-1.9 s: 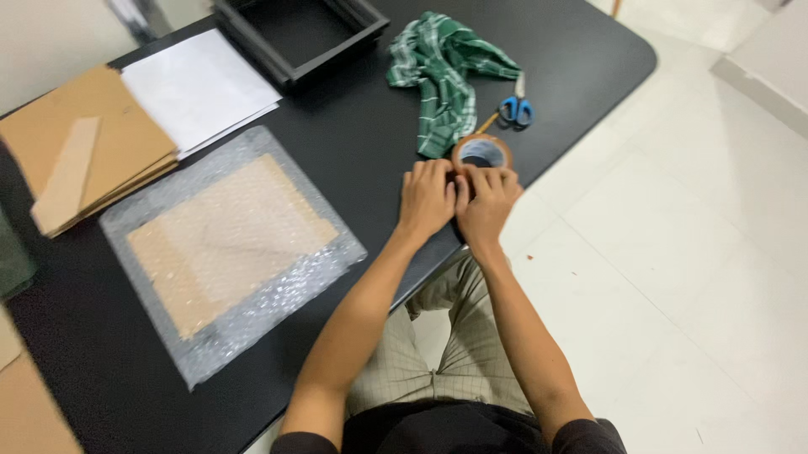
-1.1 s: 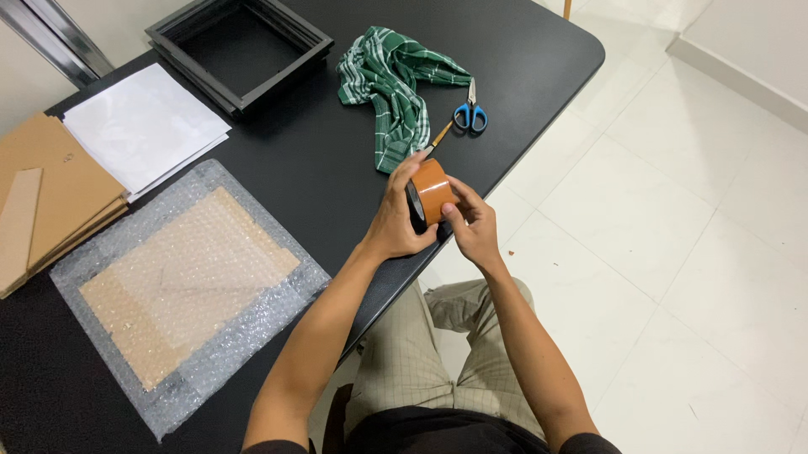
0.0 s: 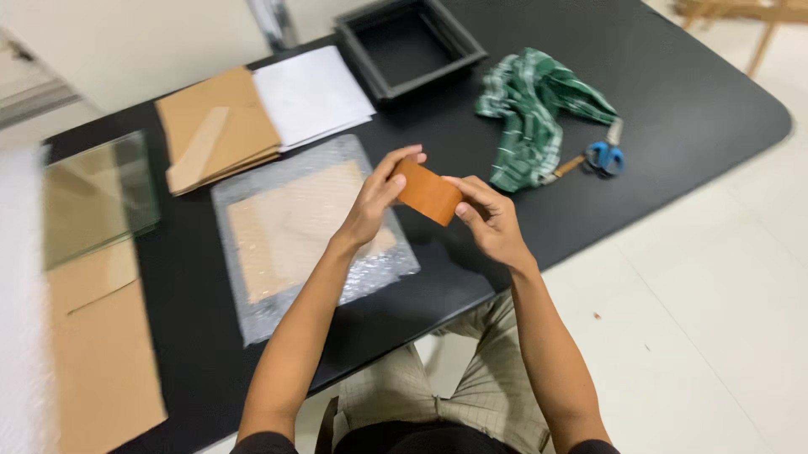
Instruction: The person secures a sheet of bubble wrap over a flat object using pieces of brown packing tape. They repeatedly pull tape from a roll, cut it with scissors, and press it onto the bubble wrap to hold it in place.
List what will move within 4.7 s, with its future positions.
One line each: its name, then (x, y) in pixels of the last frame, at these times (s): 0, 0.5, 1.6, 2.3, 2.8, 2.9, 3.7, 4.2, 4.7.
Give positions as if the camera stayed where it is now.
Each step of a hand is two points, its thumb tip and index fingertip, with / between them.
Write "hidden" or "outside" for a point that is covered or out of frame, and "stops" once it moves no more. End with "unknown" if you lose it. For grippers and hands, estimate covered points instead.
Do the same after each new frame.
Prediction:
brown packing tape roll: (428, 192) (259, 173) (268, 191) stops
left hand: (403, 176)/(419, 146) (279, 199)/(277, 187) (303, 213)/(297, 210) (304, 211)/(300, 211) (304, 210)/(296, 213) (303, 210)/(294, 213) (307, 210)/(298, 211) (305, 209)/(298, 217) (305, 208)/(295, 219)
right hand: (455, 203)/(445, 179) (275, 187)/(263, 160) (300, 200)/(295, 192) (303, 200)/(296, 190) (302, 203)/(297, 186) (302, 203)/(298, 187) (316, 187)/(309, 188) (303, 193)/(307, 192) (305, 189)/(295, 187)

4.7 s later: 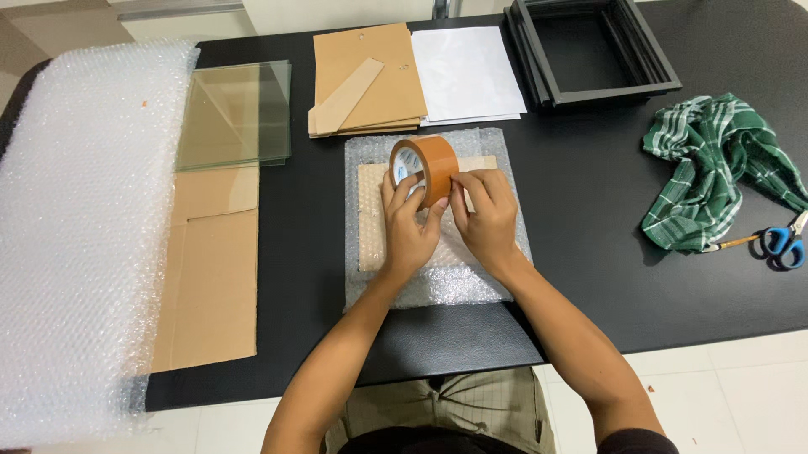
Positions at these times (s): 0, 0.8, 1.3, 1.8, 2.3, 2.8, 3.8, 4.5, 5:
brown packing tape roll: (424, 170) (436, 176) (441, 185) (445, 187) (452, 188) (464, 204) (492, 201) (489, 200) (485, 203)
left hand: (447, 198)/(431, 204) (455, 203)/(426, 175) (449, 209)/(446, 177) (452, 205)/(450, 176) (456, 200)/(457, 169) (457, 195)/(463, 173) (484, 166)/(500, 161) (498, 190)/(509, 164) (510, 164)/(506, 169)
right hand: (460, 179)/(454, 176) (464, 176)/(462, 174) (456, 181)/(455, 180) (460, 177)/(459, 182) (467, 173)/(463, 179) (480, 167)/(475, 171) (513, 152)/(507, 151) (518, 160)/(533, 124) (483, 209)/(491, 162)

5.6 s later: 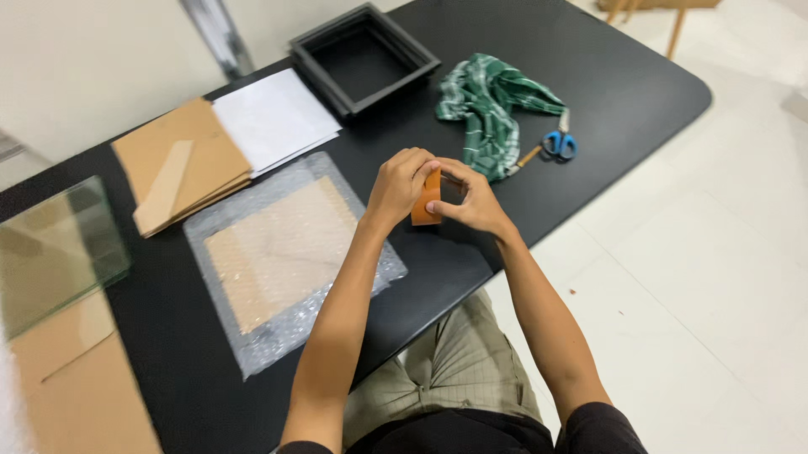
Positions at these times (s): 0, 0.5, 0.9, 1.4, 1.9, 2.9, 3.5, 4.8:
brown packing tape roll: (427, 198) (506, 197) (532, 195) (537, 197) (463, 204) (416, 224) (415, 225) (393, 153)
blue-handled scissors: (561, 139) (561, 139) (561, 141) (558, 174) (537, 182) (465, 204) (484, 188) (467, 192)
small piece of brown tape: hidden hidden hidden hidden hidden hidden (416, 189) (311, 194)
left hand: (438, 160)/(436, 171) (528, 157)/(517, 167) (552, 153)/(542, 165) (561, 159)/(553, 168) (475, 160)/(472, 170) (425, 179)/(424, 194) (414, 175)/(418, 189) (303, 197)/(308, 189)
right hand: (423, 206)/(424, 162) (505, 202)/(510, 158) (545, 160)/(554, 157) (561, 186)/(578, 183) (550, 195)/(540, 183) (481, 208)/(471, 208) (498, 201)/(491, 193) (398, 138)/(404, 138)

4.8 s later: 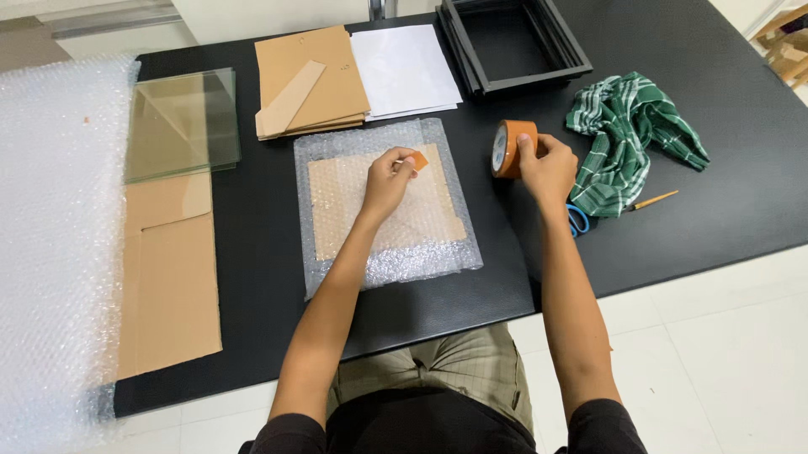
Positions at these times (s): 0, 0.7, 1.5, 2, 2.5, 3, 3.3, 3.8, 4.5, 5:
brown packing tape roll: (514, 149) (498, 141) stops
small piece of brown tape: (418, 160) (419, 171) (442, 164) (431, 168) (436, 165) (438, 167) (434, 169) (428, 175) stops
left hand: (410, 160)/(417, 154) (417, 170)/(422, 164) (410, 195)/(412, 177) (423, 197)/(415, 175) (411, 188)/(395, 163) (421, 204)/(411, 173) (427, 201)/(415, 175) (427, 202)/(416, 172) (427, 200)/(425, 177) (431, 199)/(430, 178)
right hand: (524, 136)/(529, 138) (492, 161)/(494, 140) (452, 162)/(445, 159) (443, 171)/(429, 146) (451, 165)/(448, 134) (450, 168)/(451, 130) (444, 170)/(436, 136) (434, 174)/(423, 148) (433, 174)/(430, 149) (445, 194)/(434, 186)

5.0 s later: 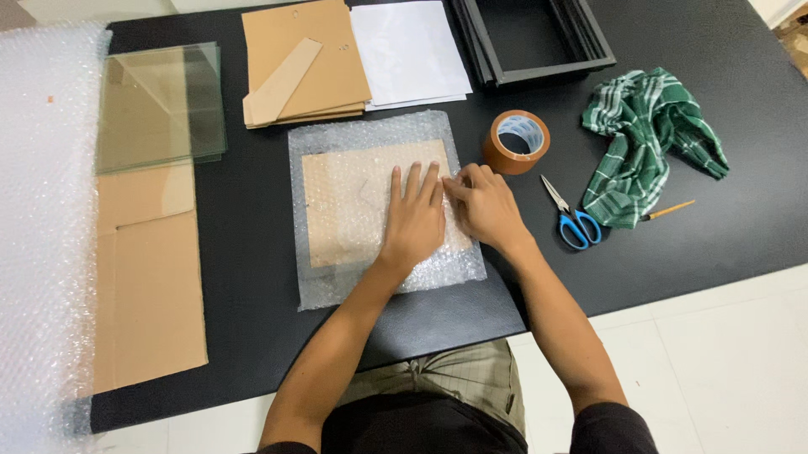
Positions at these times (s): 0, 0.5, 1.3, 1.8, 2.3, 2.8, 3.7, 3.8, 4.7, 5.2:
brown packing tape roll: (516, 141) (508, 147) (418, 179) (416, 197) (415, 195) (417, 192) (417, 193) (413, 191) (404, 197) (405, 197)
left hand: (443, 207)/(442, 182) (444, 193)/(444, 169) (394, 175)/(408, 134) (396, 170)/(422, 155) (395, 170)/(417, 154) (400, 171)/(417, 153) (397, 170)/(416, 152) (394, 168)/(414, 150) (401, 172)/(414, 159) (395, 173)/(413, 157)
right hand: (459, 201)/(446, 191) (513, 163)/(514, 147) (440, 196)/(438, 177) (409, 216)/(412, 184) (409, 214)/(422, 193) (415, 212)/(426, 194) (412, 209)/(420, 186) (412, 208)/(417, 191) (415, 186)/(422, 186) (418, 191)/(417, 191)

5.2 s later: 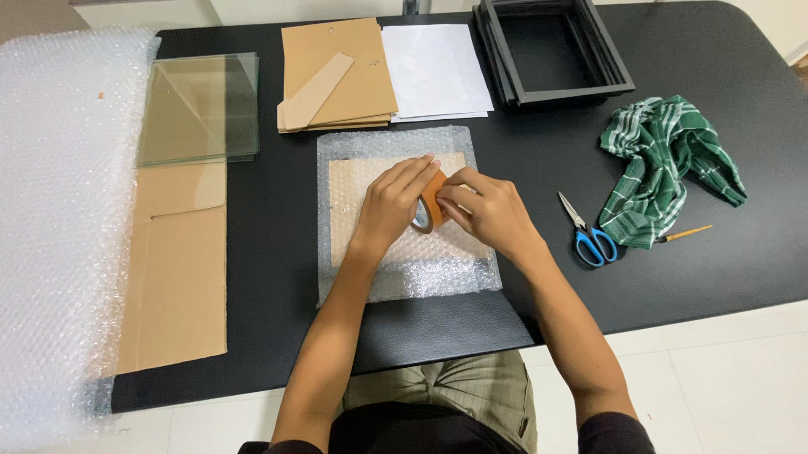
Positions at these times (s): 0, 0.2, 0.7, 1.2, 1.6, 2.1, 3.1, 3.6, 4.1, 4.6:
brown packing tape roll: (429, 202) (431, 202) (441, 205) (435, 203) (435, 203) (440, 206) (447, 208) (530, 222) (549, 236) (551, 240)
left hand: (420, 179)/(438, 164) (423, 180)/(439, 165) (430, 181)/(449, 167) (422, 180)/(442, 165) (421, 180)/(441, 165) (425, 181)/(446, 167) (426, 180)/(456, 167) (540, 222)/(542, 177) (561, 228)/(559, 201) (555, 201)/(557, 207)
right hand: (443, 196)/(442, 197) (441, 193)/(447, 195) (453, 202)/(451, 186) (448, 199)/(452, 201) (446, 195)/(443, 194) (456, 194)/(451, 197) (458, 192)/(457, 200) (542, 181)/(540, 184) (573, 200)/(569, 205) (571, 202)/(569, 205)

